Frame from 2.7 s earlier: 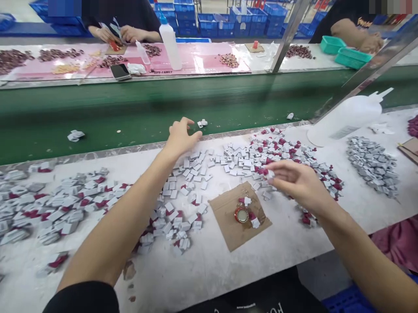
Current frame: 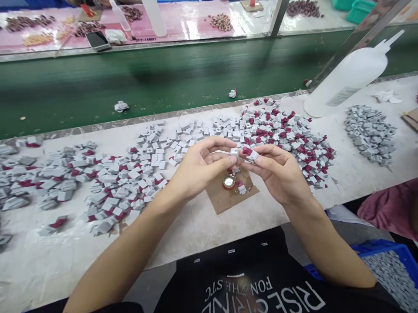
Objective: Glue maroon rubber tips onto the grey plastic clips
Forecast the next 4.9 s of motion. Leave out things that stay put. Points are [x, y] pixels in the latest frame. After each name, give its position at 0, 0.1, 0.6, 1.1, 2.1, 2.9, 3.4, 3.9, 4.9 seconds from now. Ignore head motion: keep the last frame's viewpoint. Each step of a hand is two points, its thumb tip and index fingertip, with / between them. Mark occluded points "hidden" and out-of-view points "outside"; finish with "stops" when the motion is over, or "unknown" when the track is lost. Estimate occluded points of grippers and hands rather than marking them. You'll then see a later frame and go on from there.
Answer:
grey piece with maroon tip: [249, 154] [249, 152] [244, 146] [241, 145] [168, 102] [168, 87] [156, 97] stops
small grey plastic clip: [234, 152] [235, 150] [229, 143] [224, 144] [162, 105] [166, 88] [153, 98] stops
grey piece with maroon tip: [233, 93] [233, 93] [233, 93] [233, 93] [233, 93] [236, 121] [262, 154] [236, 186] [245, 166]
small grey plastic clip: hidden hidden hidden hidden hidden hidden hidden [210, 163] [216, 156]
left hand: [241, 159]/[237, 148] [244, 158]/[240, 149] [244, 156]/[239, 150] [247, 157]/[240, 149] [201, 132]/[198, 127] [187, 106]/[181, 98] [191, 126]/[189, 124] [219, 161]/[213, 153] [226, 159]/[220, 157]
right hand: [252, 156]/[252, 153] [252, 154]/[252, 152] [252, 153]/[253, 149] [252, 153]/[252, 148] [208, 127]/[205, 119] [244, 119]/[239, 122] [260, 158]/[266, 152] [238, 183]/[237, 180] [245, 168]/[246, 162]

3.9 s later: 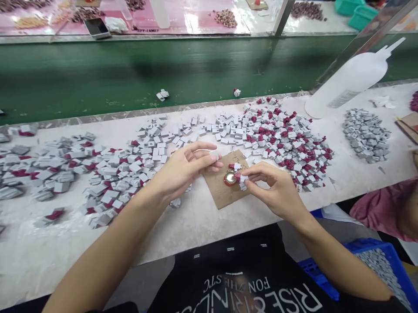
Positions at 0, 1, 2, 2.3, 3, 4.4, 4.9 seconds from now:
grey piece with maroon tip: [242, 180] [253, 160] [249, 153] [204, 121] [194, 91] [104, 87] [104, 87]
small grey plastic clip: [215, 157] [222, 150] [242, 151] [195, 122] [190, 92] [100, 88] [100, 88]
grey piece with maroon tip: [236, 92] [236, 92] [236, 92] [236, 92] [230, 113] [241, 183] [240, 181]
small grey plastic clip: hidden hidden hidden hidden hidden [204, 125] [221, 152]
left hand: [223, 156]/[217, 149] [230, 155]/[223, 153] [248, 161]/[243, 154] [201, 129]/[198, 126] [192, 94]/[190, 90] [205, 129]/[206, 124] [226, 158]/[223, 151]
right hand: [241, 179]/[240, 176] [249, 164]/[250, 158] [245, 159]/[243, 153] [214, 124]/[209, 120] [224, 122]/[232, 113] [240, 180]/[238, 179] [242, 180]/[238, 180]

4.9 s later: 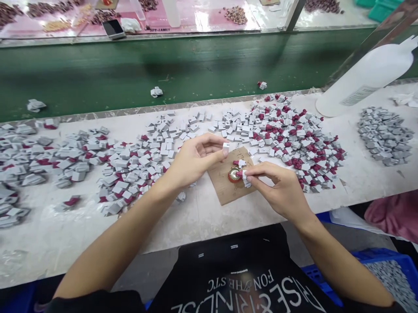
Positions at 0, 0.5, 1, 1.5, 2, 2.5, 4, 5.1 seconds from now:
grey piece with maroon tip: [244, 176] [268, 146] [260, 148] [235, 111] [200, 83] outside stops
small grey plastic clip: [226, 146] [247, 146] [250, 147] [226, 113] [196, 84] [57, 83] stops
grey piece with maroon tip: [262, 85] [262, 85] [262, 85] [262, 85] [218, 78] [239, 136] [241, 172] [259, 149]
small grey plastic clip: hidden hidden hidden hidden hidden hidden [222, 165] [231, 137]
left hand: [230, 154]/[228, 146] [254, 153]/[248, 145] [257, 156]/[253, 148] [228, 117]/[226, 115] [202, 87]/[199, 86] [239, 138]/[241, 140] [222, 160]/[222, 166] [233, 140]/[225, 151]
right hand: [246, 176]/[242, 176] [271, 150]/[273, 146] [262, 152]/[263, 148] [240, 113]/[238, 110] [220, 88]/[218, 87] [239, 145]/[243, 141] [246, 178]/[242, 179] [261, 151]/[262, 151]

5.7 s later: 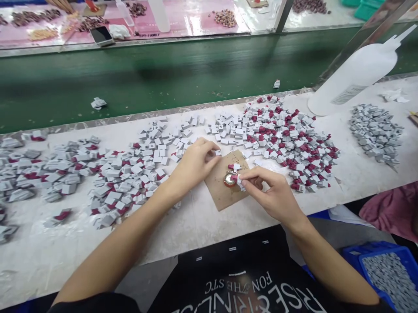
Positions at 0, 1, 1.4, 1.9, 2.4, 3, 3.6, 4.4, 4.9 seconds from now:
grey piece with maroon tip: [238, 180] [252, 153] [249, 150] hidden [188, 60] [35, 92] stops
small grey plastic clip: [217, 153] [239, 152] [240, 149] hidden [187, 64] [31, 95] stops
grey piece with maroon tip: [276, 84] [276, 84] [276, 84] [276, 84] [219, 86] [234, 160] [233, 177] [235, 176] [261, 141]
small grey plastic clip: hidden hidden hidden hidden hidden [201, 119] [209, 152] [213, 158] [240, 140]
left hand: [220, 157]/[220, 155] [252, 160]/[245, 155] [248, 159]/[245, 155] [234, 123]/[231, 122] [205, 92]/[203, 92] [203, 124]/[204, 121] [214, 156]/[213, 151] [215, 162]/[216, 160] [247, 149]/[242, 142]
right hand: [242, 180]/[238, 180] [259, 154]/[261, 154] [254, 155]/[255, 156] [236, 119]/[235, 116] [221, 93]/[219, 90] [242, 165]/[240, 164] [241, 181]/[236, 180] [240, 179]/[237, 178] [262, 146]/[259, 146]

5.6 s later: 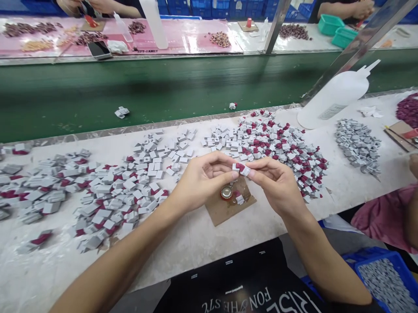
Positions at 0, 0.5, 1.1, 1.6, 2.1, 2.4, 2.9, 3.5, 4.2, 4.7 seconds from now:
grey piece with maroon tip: [243, 169] [205, 113] [135, 120] [33, 129] stops
small grey plastic clip: [236, 167] [201, 113] [133, 120] [28, 131] stops
grey piece with maroon tip: [233, 106] [233, 106] [220, 102] [233, 165] [234, 195] [231, 196] [230, 198] [232, 199] [249, 170] [245, 171]
small grey plastic clip: hidden hidden hidden hidden hidden hidden hidden [208, 163] [239, 166] [237, 170]
left hand: [242, 174]/[238, 168] [206, 119]/[203, 115] [209, 110]/[212, 103] [235, 171]/[237, 170] [195, 160]/[196, 155] [193, 158]/[196, 158] [202, 162]/[208, 160] [204, 166]/[212, 166] [243, 168]/[244, 162] [243, 176]/[243, 171]
right hand: [246, 170]/[244, 167] [227, 117]/[225, 111] [228, 112]/[226, 107] [242, 173]/[239, 166] [243, 193]/[239, 193] [238, 196]/[233, 197] [239, 196]/[234, 197] [239, 197]/[235, 199] [254, 165]/[255, 163] [245, 172]/[246, 171]

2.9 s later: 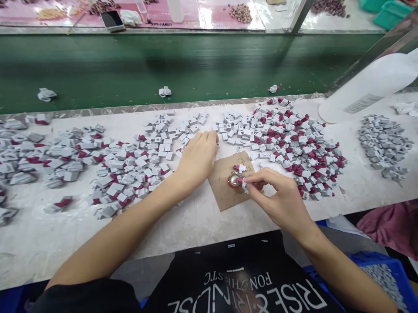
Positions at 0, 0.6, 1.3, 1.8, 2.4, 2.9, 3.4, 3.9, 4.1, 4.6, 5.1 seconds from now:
grey piece with maroon tip: [242, 183] [244, 184] [274, 150] [266, 153] [207, 82] [184, 71] stops
small grey plastic clip: hidden [219, 147] [258, 148] [256, 152] [203, 85] [180, 74] stops
grey piece with maroon tip: [273, 89] [273, 89] [273, 89] [273, 89] [255, 100] [241, 109] [249, 176] [246, 185] [245, 184] [241, 184] [258, 168]
small grey plastic clip: hidden hidden hidden hidden hidden hidden hidden [219, 159] [224, 161] [227, 157] [237, 153]
left hand: [212, 147]/[218, 146] [214, 151]/[221, 153] [257, 155]/[258, 149] [255, 163]/[256, 159] [204, 91]/[203, 89] [242, 108]/[241, 102] [209, 156]/[212, 151] [223, 164]/[218, 158] [230, 167]/[225, 160] [232, 163]/[230, 160] [241, 160]/[237, 155]
right hand: [248, 184]/[243, 184] [248, 185]/[243, 186] [270, 153]/[269, 151] [258, 160]/[259, 158] [215, 91]/[217, 90] [235, 116]/[240, 103] [256, 178]/[254, 178] [252, 187]/[249, 188] [251, 185]/[248, 189] [246, 184]/[243, 188] [261, 169]/[263, 169]

